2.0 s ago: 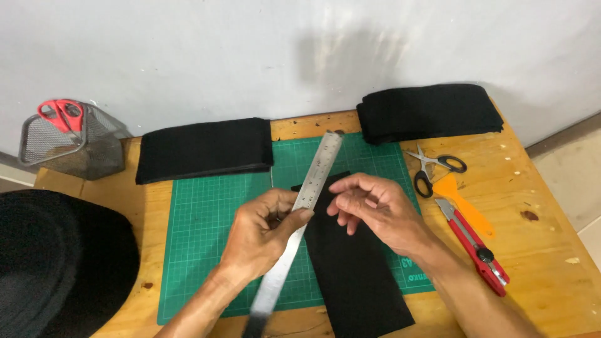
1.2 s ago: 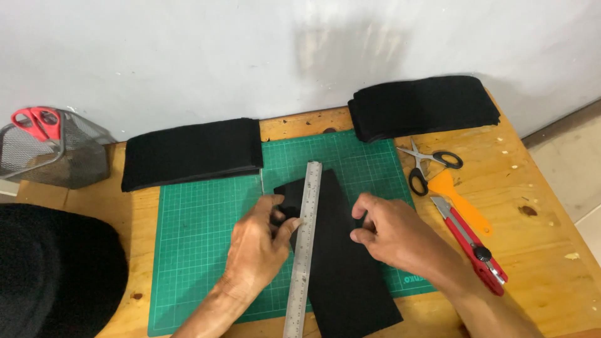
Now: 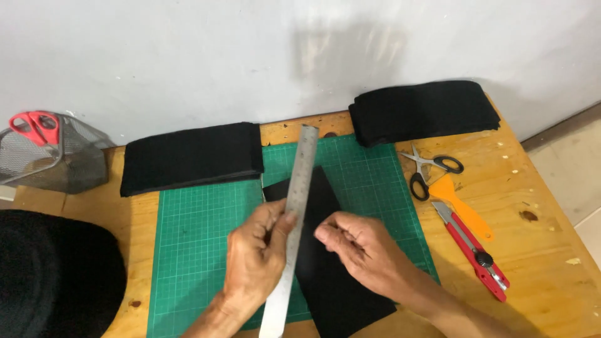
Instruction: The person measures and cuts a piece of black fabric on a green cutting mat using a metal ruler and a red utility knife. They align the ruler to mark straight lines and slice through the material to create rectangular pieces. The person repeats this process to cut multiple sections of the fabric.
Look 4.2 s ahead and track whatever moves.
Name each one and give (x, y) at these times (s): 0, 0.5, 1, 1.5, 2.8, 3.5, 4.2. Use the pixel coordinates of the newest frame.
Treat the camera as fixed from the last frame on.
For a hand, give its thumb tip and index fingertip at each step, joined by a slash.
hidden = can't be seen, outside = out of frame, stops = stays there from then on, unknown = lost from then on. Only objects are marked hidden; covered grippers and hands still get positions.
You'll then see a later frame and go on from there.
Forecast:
metal ruler: (292, 230) (345, 250) (284, 193) (266, 166) (355, 237) (286, 207) (322, 232)
single black fabric piece: (324, 252) (324, 252) (324, 252) (324, 252) (324, 252) (324, 252) (320, 226)
left hand: (291, 217)/(295, 205) (341, 248)/(346, 245) (271, 166)/(276, 169) (257, 154)/(250, 155) (353, 232)/(350, 244) (275, 171)/(276, 183) (323, 217)/(299, 190)
right hand: (321, 233)/(319, 244) (372, 172)/(367, 195) (297, 278)/(331, 297) (323, 252)/(334, 265) (373, 180)/(375, 198) (347, 215)/(358, 212) (348, 211)/(350, 195)

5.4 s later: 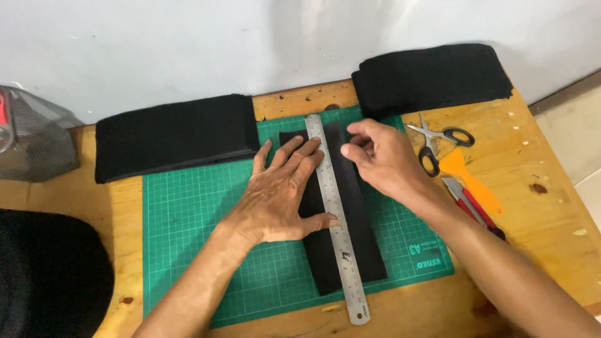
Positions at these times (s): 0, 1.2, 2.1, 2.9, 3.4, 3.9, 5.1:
metal ruler: (334, 212) (337, 213) (338, 206) (345, 203) (347, 205) (347, 206) (344, 210)
left hand: (335, 224)/(323, 154) (335, 219)/(330, 155) (348, 248)/(329, 158) (359, 246)/(331, 157) stops
right hand: (344, 150)/(346, 133) (336, 134)/(336, 115) (378, 265)/(375, 263) (379, 264)/(374, 265) (378, 260)/(377, 263) (376, 260)/(376, 260) (340, 133)/(335, 122)

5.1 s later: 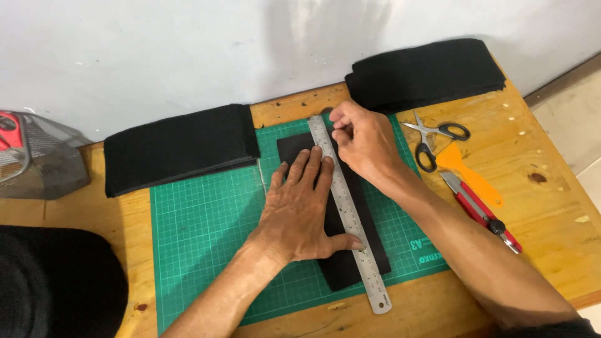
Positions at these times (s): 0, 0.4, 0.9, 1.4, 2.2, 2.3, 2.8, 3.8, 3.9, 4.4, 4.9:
left hand: (363, 245)/(329, 158) (364, 246)/(331, 157) (365, 247)/(330, 158) (364, 246)/(330, 158) (357, 226)/(330, 159) (356, 228)/(331, 160) (359, 227)/(331, 158) (362, 249)/(332, 158) (364, 251)/(331, 158) (365, 257)/(332, 157) (366, 256)/(335, 162)
right hand: (338, 133)/(332, 124) (340, 134)/(332, 125) (337, 130)/(331, 122) (339, 131)/(331, 121) (343, 126)/(332, 118) (340, 131)/(331, 119) (341, 129)/(329, 119) (385, 280)/(388, 276) (383, 270)/(389, 273) (379, 264)/(387, 264) (377, 261)/(383, 263)

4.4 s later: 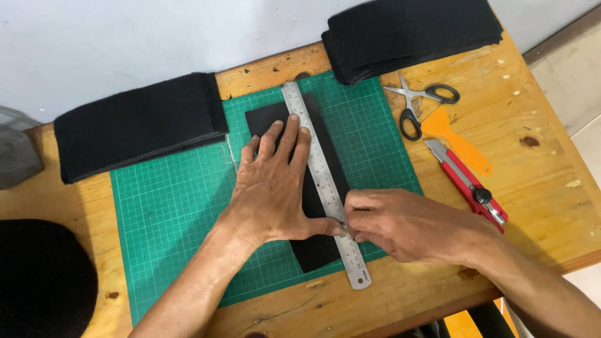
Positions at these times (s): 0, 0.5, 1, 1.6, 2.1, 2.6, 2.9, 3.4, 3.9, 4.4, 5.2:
right hand: (356, 241)/(365, 241) (353, 239)/(360, 240) (354, 240)/(362, 243) (317, 97)/(304, 88) (317, 95)/(302, 91) (312, 97)/(300, 90) (367, 225)/(354, 212) (357, 239)/(362, 251) (339, 141)/(339, 149) (315, 99)/(301, 91) (339, 155)/(330, 162)

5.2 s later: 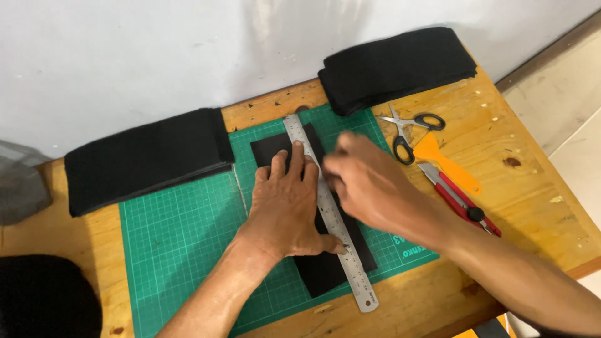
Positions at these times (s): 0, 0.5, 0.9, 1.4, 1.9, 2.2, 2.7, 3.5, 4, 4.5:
red utility knife: (462, 202) (462, 202) (462, 202) (462, 202) (461, 206) (422, 181) (344, 159) (338, 162) (330, 160) (328, 156)
left hand: (342, 252)/(312, 160) (336, 240)/(308, 162) (335, 231)/(306, 164) (338, 232)/(308, 175) (339, 234)/(309, 173) (339, 236)/(308, 171) stops
right hand: (341, 179)/(333, 186) (347, 229)/(347, 233) (341, 232)/(345, 229) (392, 224)/(375, 227) (458, 218)/(468, 196) (417, 200)/(420, 190) (332, 160)/(323, 134) (321, 163)/(317, 135) (322, 160)/(316, 132) (324, 160)/(318, 127)

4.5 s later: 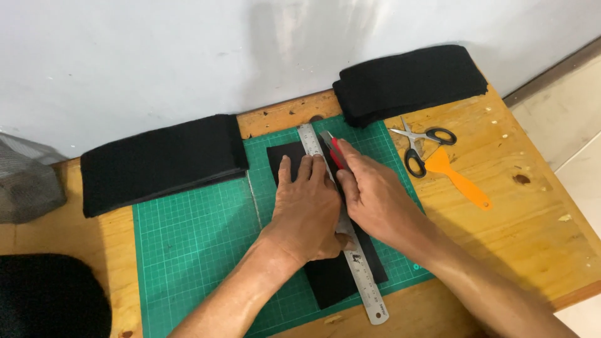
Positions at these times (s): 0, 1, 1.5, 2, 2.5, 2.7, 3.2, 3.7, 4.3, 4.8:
red utility knife: (344, 167) (342, 169) (338, 169) (335, 170) (337, 174) (338, 178) (343, 188) (348, 204) (361, 225) (369, 244)
right hand: (340, 170)/(335, 138) (338, 173)/(332, 143) (331, 172)/(328, 142) (337, 178)/(328, 147) (340, 184)/(329, 150) (340, 188)/(328, 151) (344, 197)/(332, 166) (350, 215)/(338, 178) (358, 242)/(349, 198) (368, 263)/(359, 213)

